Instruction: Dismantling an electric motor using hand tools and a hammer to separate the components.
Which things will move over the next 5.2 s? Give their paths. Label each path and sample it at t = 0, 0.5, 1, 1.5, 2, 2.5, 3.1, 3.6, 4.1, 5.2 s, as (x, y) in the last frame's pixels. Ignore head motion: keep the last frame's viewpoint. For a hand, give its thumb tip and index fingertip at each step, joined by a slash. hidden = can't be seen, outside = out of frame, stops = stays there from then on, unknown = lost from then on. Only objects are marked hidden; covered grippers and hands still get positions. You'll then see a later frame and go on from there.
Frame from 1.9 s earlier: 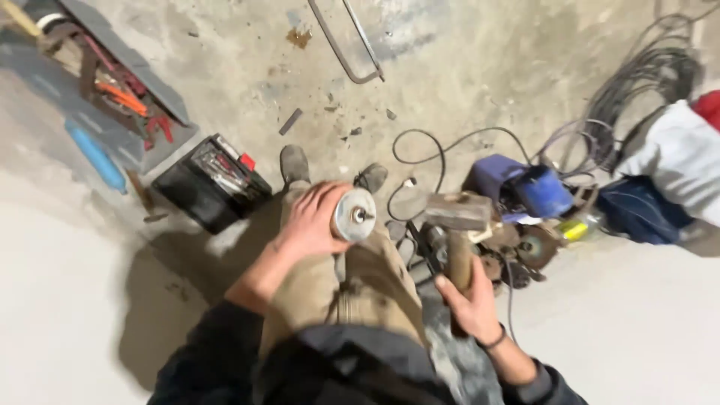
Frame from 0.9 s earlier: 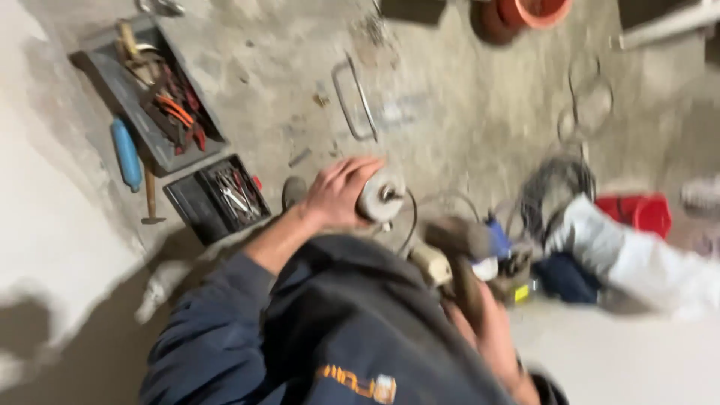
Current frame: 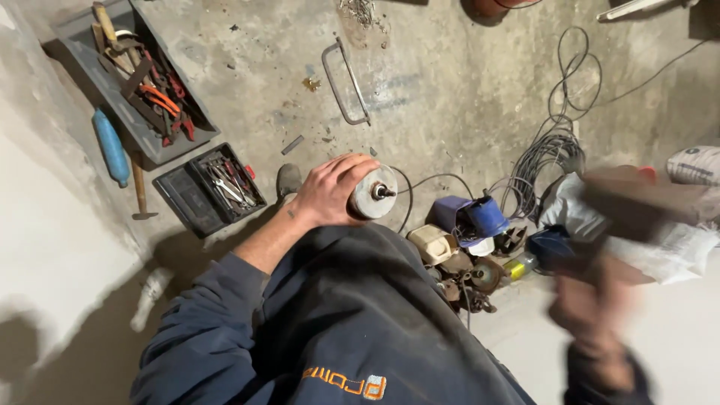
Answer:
club hammer with wooden handle: (608, 231) (521, 246) (445, 218) (460, 236) (494, 215) (429, 167) (424, 180) (421, 193) (399, 201) (406, 186)
rusty cylindrical motor housing with copper windings: (371, 192) (375, 182) (390, 175) (406, 178) (378, 159) (282, 103) (301, 129) (346, 170) (342, 175) (345, 163)
motor rotor with shaft and rusty end cap: hidden hidden hidden hidden hidden (321, 144) (322, 165) hidden hidden hidden
left hand: (372, 213)/(376, 162) (377, 213)/(383, 155) (386, 201)/(404, 143) (400, 199)/(419, 136) (379, 190)/(373, 117) (254, 111)/(280, 86) (308, 159)/(288, 84) (341, 204)/(352, 125) (346, 211)/(358, 130) (342, 198)/(357, 117)
right hand: (480, 266)/(492, 246) (481, 290)/(484, 280) (443, 256)/(446, 248) (438, 260)/(444, 260) (479, 258)/(468, 257) (430, 217)/(433, 210) (433, 215)/(430, 214) (436, 225)/(433, 219) (420, 233)/(417, 224) (420, 223)/(413, 223)

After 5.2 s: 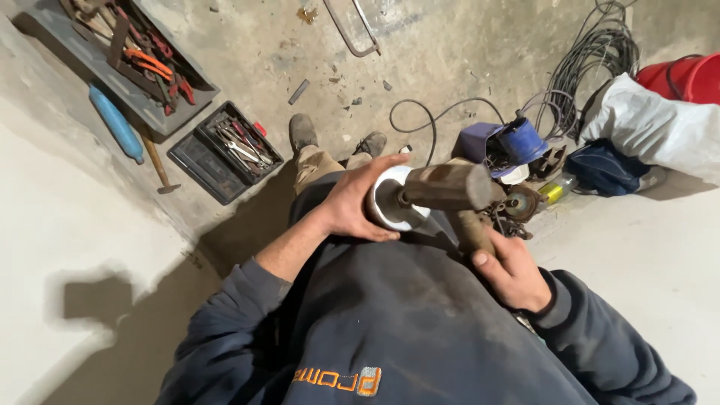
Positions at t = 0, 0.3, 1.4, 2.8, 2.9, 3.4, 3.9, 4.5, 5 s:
club hammer with wooden handle: (461, 209) (494, 186) (480, 227) (501, 211) stops
rusty cylindrical motor housing with copper windings: (394, 200) (367, 152) (619, 133) (644, 255) (679, 251) (671, 214) (675, 220) (650, 214) (640, 229)
motor rotor with shaft and rusty end cap: hidden (378, 200) (543, 173) (545, 282) (533, 275) (506, 341) (532, 353) (531, 332) (532, 327)
left hand: (394, 233)/(401, 154) (366, 184)/(362, 103) (679, 108)/(660, 102) (698, 259)/(657, 239) outside/(694, 241) outside/(690, 205) outside/(661, 224) (714, 198)/(647, 211) (683, 230)/(631, 212)
right hand: (476, 254)/(470, 246) (498, 245)/(488, 236) (505, 285)/(518, 295) (537, 283)/(548, 292) (520, 282)/(532, 282) (499, 336)/(504, 342) (513, 338)/(537, 377) (523, 320)/(545, 358) (518, 314)/(539, 351)

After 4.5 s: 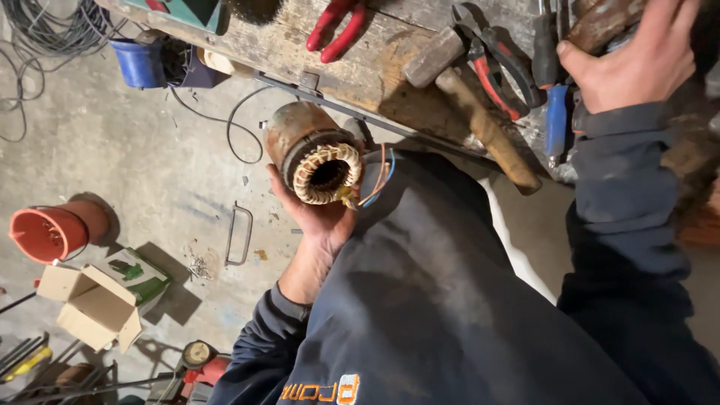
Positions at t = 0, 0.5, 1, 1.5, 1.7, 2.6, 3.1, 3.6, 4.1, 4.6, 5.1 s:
club hammer with wooden handle: (464, 97) (464, 97) (464, 97) (464, 97) (464, 97) (464, 97) (464, 97) (464, 97) (464, 97) outside (466, 15)
rusty cylindrical motor housing with copper windings: (314, 154) (328, 153) (318, 154) (268, 174) (250, 180) (220, 203) (208, 203) (218, 195) (222, 187) (235, 185) (254, 185)
motor rotor with shaft and rusty end cap: (608, 23) (607, 4) (587, 2) outside stops
left hand: (266, 169)/(319, 133) (294, 180)/(330, 139) (284, 177)/(315, 138) (246, 195)/(286, 160) (235, 201)/(270, 166) (252, 230)/(207, 164) (246, 221)/(201, 162) (244, 216)/(202, 168) (250, 202)/(204, 162) (263, 197)/(212, 161) (281, 200)/(235, 162)
right hand: (577, 58)/outside (580, 50)/outside (531, 71)/(598, 4) (294, 210)/(276, 148) (268, 210)/(244, 150) (225, 223)/(196, 173) (213, 227)/(178, 174) (204, 182)/(196, 127) outside (433, 16)/outside (375, 29)/outside

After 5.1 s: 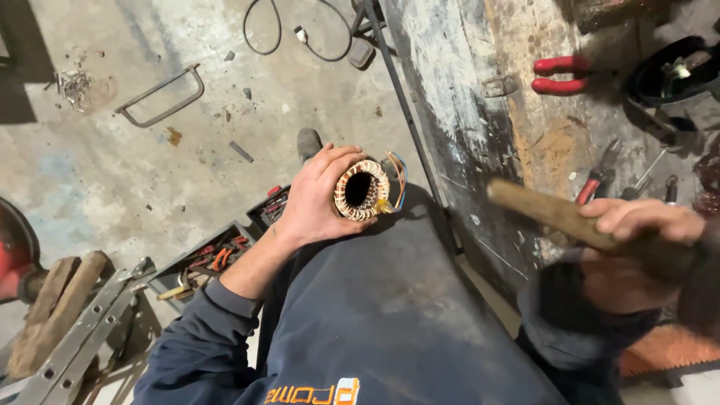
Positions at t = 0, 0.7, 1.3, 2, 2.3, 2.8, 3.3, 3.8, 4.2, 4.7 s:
club hammer with wooden handle: (624, 234) (381, 260) (392, 261) hidden outside (187, 332) (395, 324) (297, 351) (263, 275) (541, 299)
rusty cylindrical motor housing with copper windings: (360, 188) (362, 194) (363, 199) (359, 187) (361, 205) (368, 204) (360, 193) (359, 198) (362, 206) (365, 202)
left hand: (371, 218)/(363, 156) (374, 217)/(364, 159) (374, 220)/(366, 166) (369, 209)/(358, 156) (373, 227)/(360, 174) (374, 222)/(360, 167) (372, 217)/(358, 161) (373, 224)/(354, 170) (376, 232)/(364, 179) (379, 224)/(365, 170)
right hand: (642, 245)/(643, 210) (440, 264)/(436, 238) (482, 287)/(525, 213) (452, 259)/(491, 220) (433, 261)/(460, 229) (419, 254)/(415, 257) (563, 317)/(613, 261) (492, 279)/(505, 235) (434, 280)/(442, 251) (557, 323)/(521, 286)

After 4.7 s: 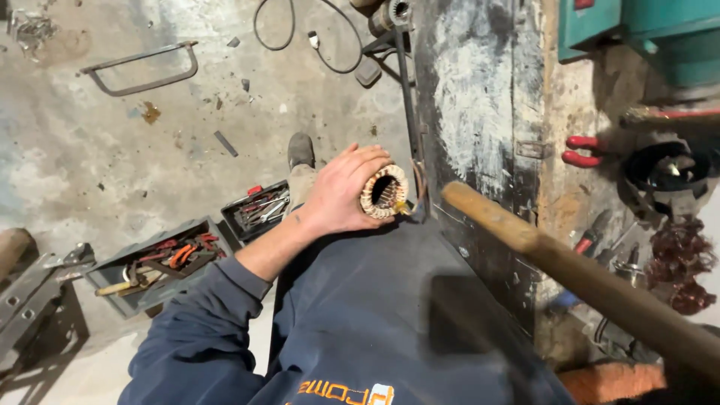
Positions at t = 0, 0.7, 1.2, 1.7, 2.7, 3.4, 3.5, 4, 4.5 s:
club hammer with wooden handle: (608, 292) (561, 275) (582, 202) (558, 215) (573, 219) (566, 217) (567, 217) (563, 206) (564, 196)
rusty cylindrical motor housing with copper windings: (384, 191) (377, 194) (360, 170) (353, 161) (396, 205) (417, 246) (415, 242) (389, 200) (348, 174)
left hand: (391, 215)/(391, 160) (387, 220)/(386, 165) (374, 196)/(357, 145) (329, 151)/(339, 122) (376, 213)/(398, 148) (395, 289)/(443, 212) (395, 284)/(441, 207) (367, 205)/(383, 148) (300, 156)/(340, 134)
right hand: (544, 325)/(517, 289) (504, 288)/(521, 244) (589, 238)/(651, 212) (595, 237)/(558, 230) (602, 247)/(577, 236) (595, 244)/(577, 235) (595, 244)/(577, 236) (588, 234)/(567, 229) (546, 215)/(574, 214)

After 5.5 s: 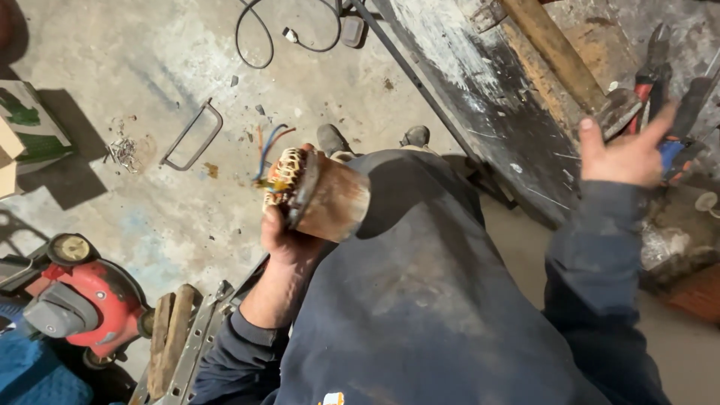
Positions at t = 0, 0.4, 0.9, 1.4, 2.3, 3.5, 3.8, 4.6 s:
rusty cylindrical motor housing with copper windings: (322, 196) (357, 205) (381, 186) (407, 216) (400, 206) (381, 196) (383, 196) (401, 197)
left hand: (266, 211)/(298, 147) (359, 244)/(343, 154) (372, 252)/(338, 156) (399, 253)/(390, 172) (393, 248)/(384, 178) (384, 240)/(359, 165) (380, 239)/(355, 164) (347, 195)/(353, 154)
right hand: (590, 128)/(674, 103) (419, 253)/(407, 152) (420, 207)/(381, 151) (431, 159)/(380, 167) (426, 152)/(376, 172) (411, 195)/(375, 167) (409, 182)/(373, 167) (422, 147)/(380, 169)

